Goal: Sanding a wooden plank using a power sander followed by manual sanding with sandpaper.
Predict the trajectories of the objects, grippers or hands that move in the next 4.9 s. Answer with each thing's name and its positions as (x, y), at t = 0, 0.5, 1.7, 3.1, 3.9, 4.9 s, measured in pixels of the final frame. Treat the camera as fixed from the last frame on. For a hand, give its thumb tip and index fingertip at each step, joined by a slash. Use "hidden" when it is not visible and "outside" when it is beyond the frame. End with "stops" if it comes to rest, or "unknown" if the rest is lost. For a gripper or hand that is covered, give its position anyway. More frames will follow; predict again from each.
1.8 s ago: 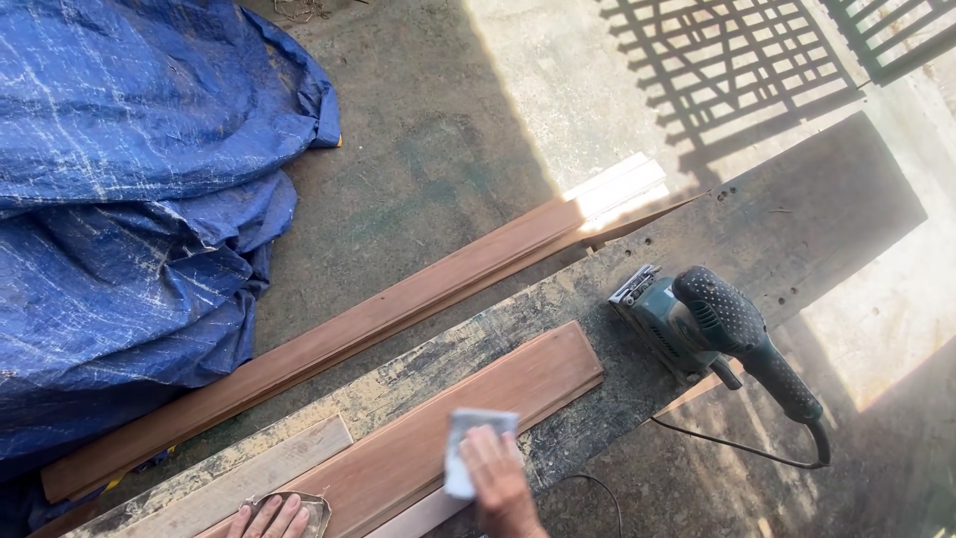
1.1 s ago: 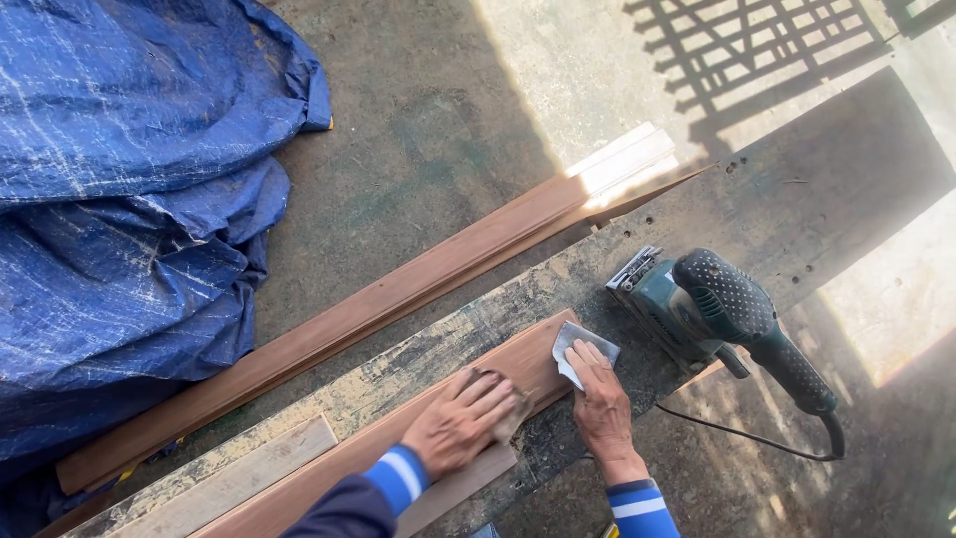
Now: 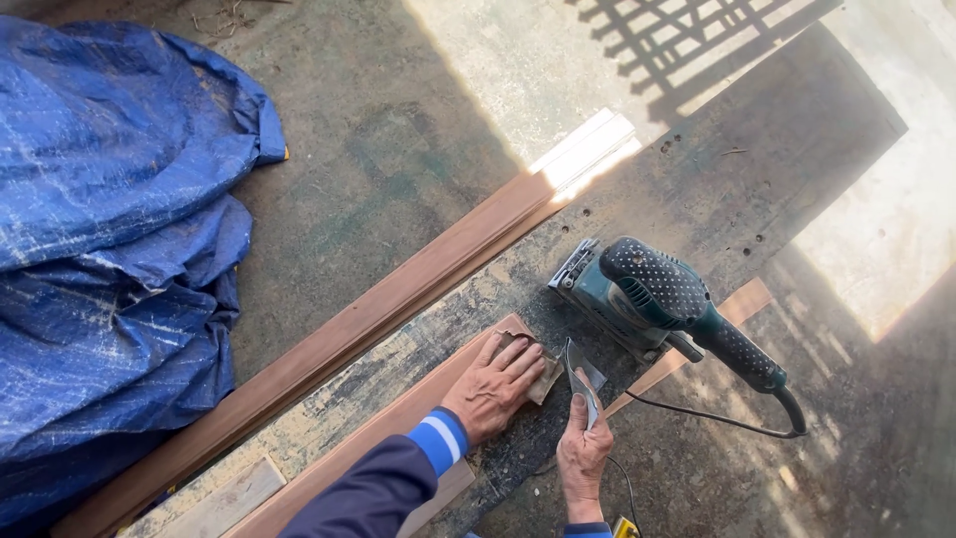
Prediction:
folded blue-grey sandpaper: (584, 381) (584, 387) (582, 375) (500, 383) (391, 456) (509, 389)
worn brown sandpaper pad: (527, 368) (521, 349) (403, 437) (434, 414) outside (425, 461)
left hand: (513, 402)/(533, 364) (526, 386)/(527, 342) (407, 463)/(412, 422) (432, 445)/(443, 408) outside (418, 492)/(436, 456)
right hand: (578, 396)/(577, 375) (577, 400)/(576, 381) (564, 392)/(569, 368) (490, 411)/(483, 381) (384, 475)/(387, 454) (498, 414)/(487, 392)

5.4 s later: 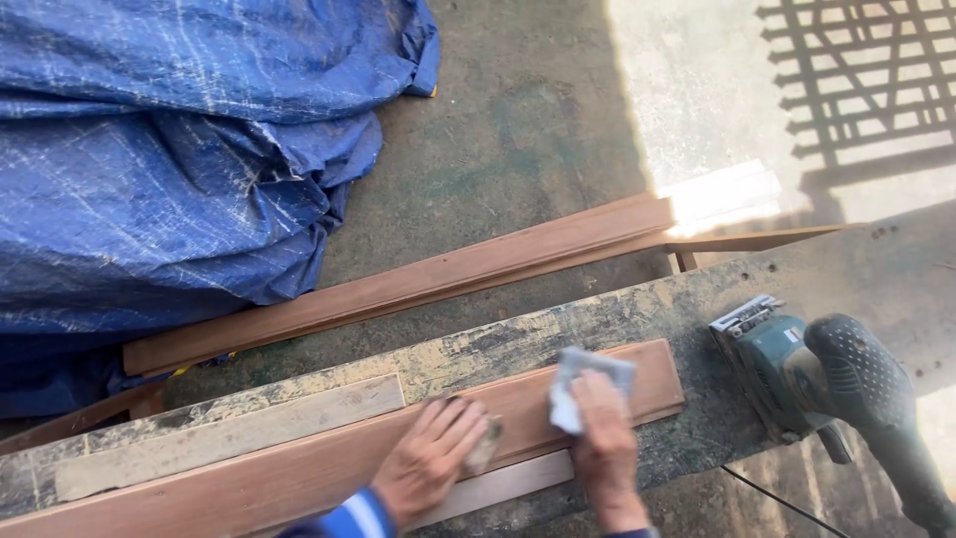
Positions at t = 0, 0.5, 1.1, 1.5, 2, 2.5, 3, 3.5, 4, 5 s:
folded blue-grey sandpaper: (590, 390) (448, 441) (434, 471) (491, 400) (631, 359) (670, 373) (701, 371) (736, 381) (758, 440) (535, 410)
worn brown sandpaper pad: (463, 432) (331, 487) (285, 512) (412, 445) (524, 392) (584, 384) (648, 370) (679, 374) (641, 388) (424, 434)
left hand: (460, 447)/(478, 419) (352, 501)/(361, 465) (311, 524)/(306, 484) (408, 461)/(426, 427) (506, 426)/(525, 394) (562, 413)/(593, 385) (632, 403)/(662, 369) (654, 405)/(687, 379) (636, 405)/(674, 378) (426, 455)/(443, 441)
right hand: (587, 407)/(577, 382) (463, 458)/(448, 426) (455, 481)/(432, 456) (488, 414)/(489, 392) (606, 373)/(613, 353) (642, 385)/(651, 364) (658, 387)/(676, 365) (708, 400)/(715, 375) (745, 467)/(757, 442) (537, 414)/(543, 393)

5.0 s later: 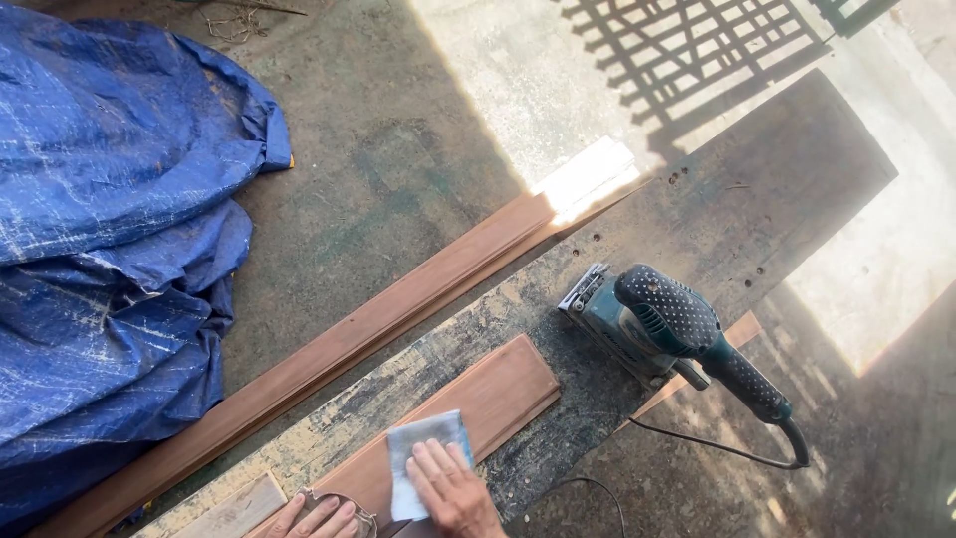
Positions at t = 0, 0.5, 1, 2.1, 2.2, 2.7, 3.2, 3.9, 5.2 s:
folded blue-grey sandpaper: (427, 459) (465, 412) (630, 433) (628, 430) (577, 397) (438, 437) (444, 426) (541, 386) (578, 423)
worn brown sandpaper pad: (335, 517) (341, 518) (530, 354) (455, 450) (360, 525) outside outside outside (493, 419)
left hand: outside/(356, 518) (356, 535)/(369, 511) (520, 384)/(541, 352) (446, 474)/(470, 441) outside/(379, 514) outside outside outside (487, 453)/(508, 414)
right hand: (431, 463)/(430, 440) (465, 422)/(461, 399) (623, 468)/(623, 442) (624, 461)/(626, 431) (580, 427)/(579, 395) (434, 460)/(425, 438) (443, 448)/(430, 429) (541, 403)/(530, 380) (583, 453)/(586, 425)

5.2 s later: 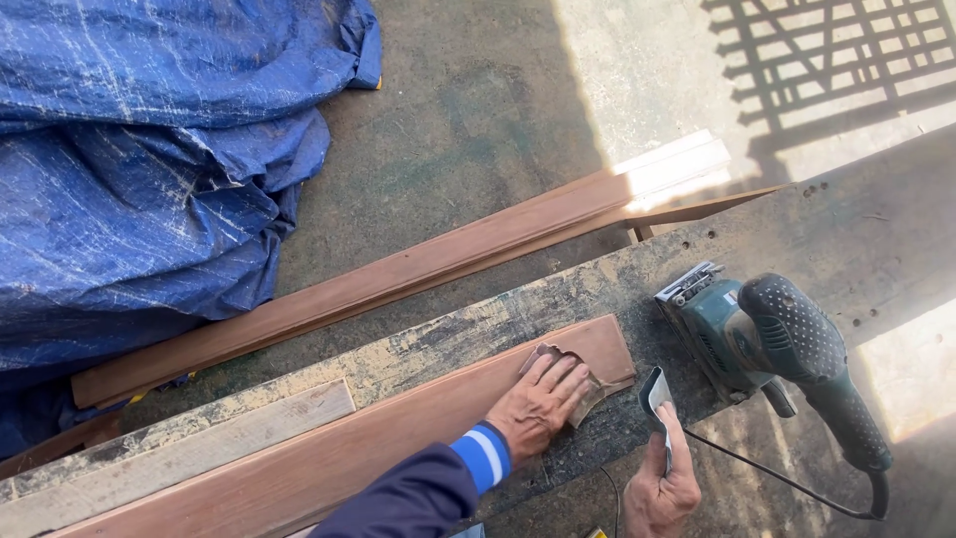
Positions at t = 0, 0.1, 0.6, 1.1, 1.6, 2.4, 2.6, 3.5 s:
folded blue-grey sandpaper: (657, 403) (660, 393) (615, 370) (615, 372) (454, 413) (519, 391) (595, 353) (634, 339)
worn brown sandpaper pad: (562, 383) (520, 406) (504, 385) (507, 408) (294, 488) (328, 487) (468, 432) (390, 445)
left hand: (549, 413)/(579, 381) (508, 434)/(536, 400) (499, 410)/(513, 378) (513, 419)/(517, 390) (325, 490)/(312, 461) (345, 481)/(327, 460) (470, 447)/(464, 416) (410, 434)/(388, 420)
right hand: (658, 433)/(666, 408) (656, 424)/(663, 398) (602, 393)/(601, 361) (609, 399)/(605, 366) (461, 426)/(439, 403) (529, 423)/(503, 387) (592, 382)/(581, 356) (634, 369)/(620, 337)

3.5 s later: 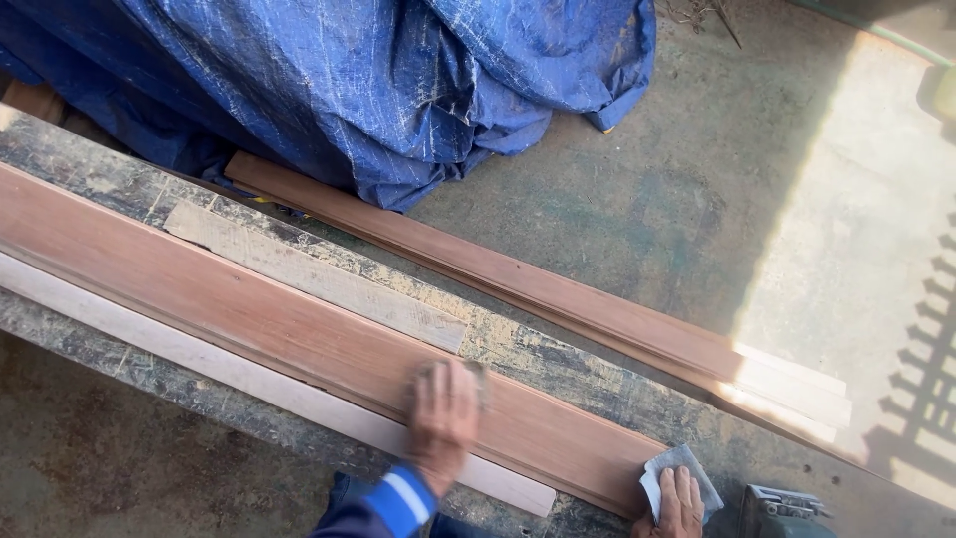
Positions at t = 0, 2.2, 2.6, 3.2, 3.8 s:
folded blue-grey sandpaper: (680, 483) hidden hidden (585, 465) (492, 432)
worn brown sandpaper pad: (450, 389) (339, 355) (508, 435) (411, 407) (344, 373)
left hand: (467, 393)/(465, 370) (379, 376)/(369, 350) (528, 465)/(526, 439) (418, 427)/(431, 404) (342, 392)/(361, 377)

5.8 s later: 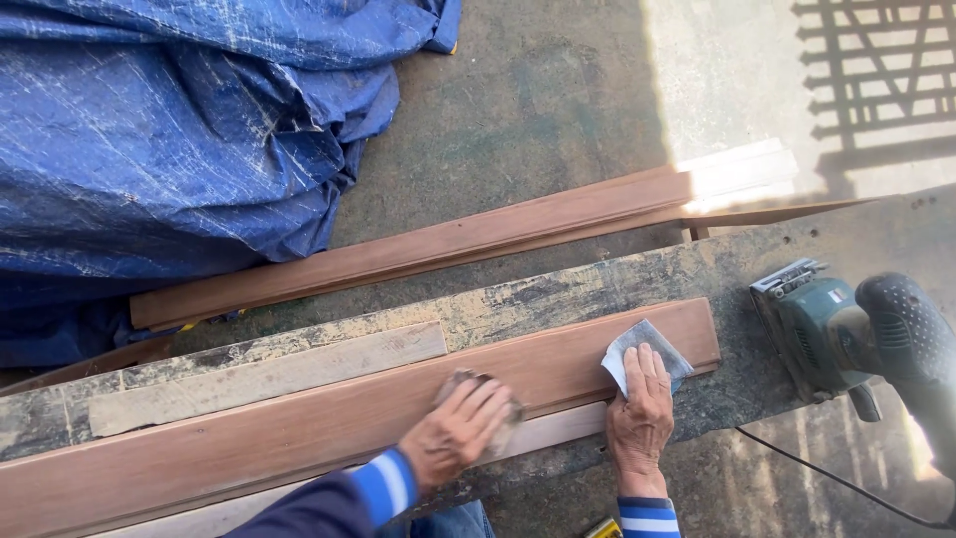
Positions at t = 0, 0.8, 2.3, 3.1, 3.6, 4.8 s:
folded blue-grey sandpaper: (645, 357) (644, 359) (648, 356) (529, 381) (558, 390) (517, 403)
worn brown sandpaper pad: (480, 409) (405, 448) (508, 374) (281, 452) (138, 529) (335, 466)
left hand: (482, 425)/(502, 401) (420, 459)/(439, 435) (519, 380)/(512, 355) (304, 463)/(297, 426) outside/(167, 503) (342, 478)/(358, 453)
right hand: (627, 381)/(631, 350) (625, 381)/(628, 350) (628, 378)/(633, 351) (509, 396)/(502, 370) (525, 391)/(530, 372) (507, 424)/(512, 397)

